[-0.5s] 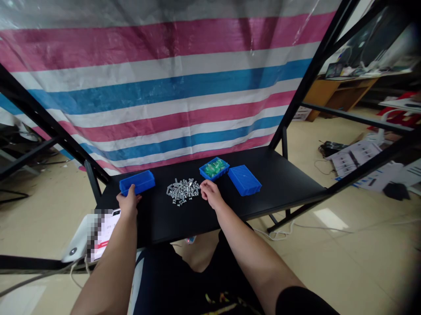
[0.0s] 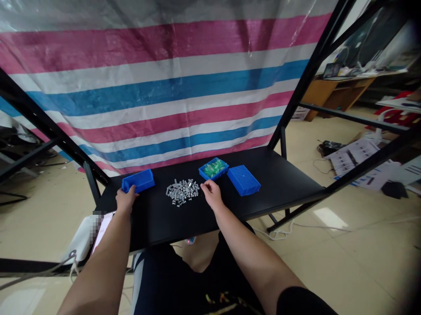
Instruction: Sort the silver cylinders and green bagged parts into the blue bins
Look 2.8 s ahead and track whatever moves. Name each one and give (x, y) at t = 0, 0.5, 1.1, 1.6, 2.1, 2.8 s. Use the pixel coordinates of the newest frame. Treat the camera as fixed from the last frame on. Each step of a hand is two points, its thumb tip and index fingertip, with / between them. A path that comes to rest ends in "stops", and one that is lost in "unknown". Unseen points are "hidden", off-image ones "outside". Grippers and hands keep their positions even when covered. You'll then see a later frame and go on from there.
empty blue plastic bin: (243, 179) (241, 180) (243, 207) (193, 166) (184, 167) hidden
right hand: (201, 185)/(204, 189) (234, 193)/(239, 183) (254, 222)/(252, 211) (205, 161)/(201, 156) (191, 160)/(189, 156) unknown

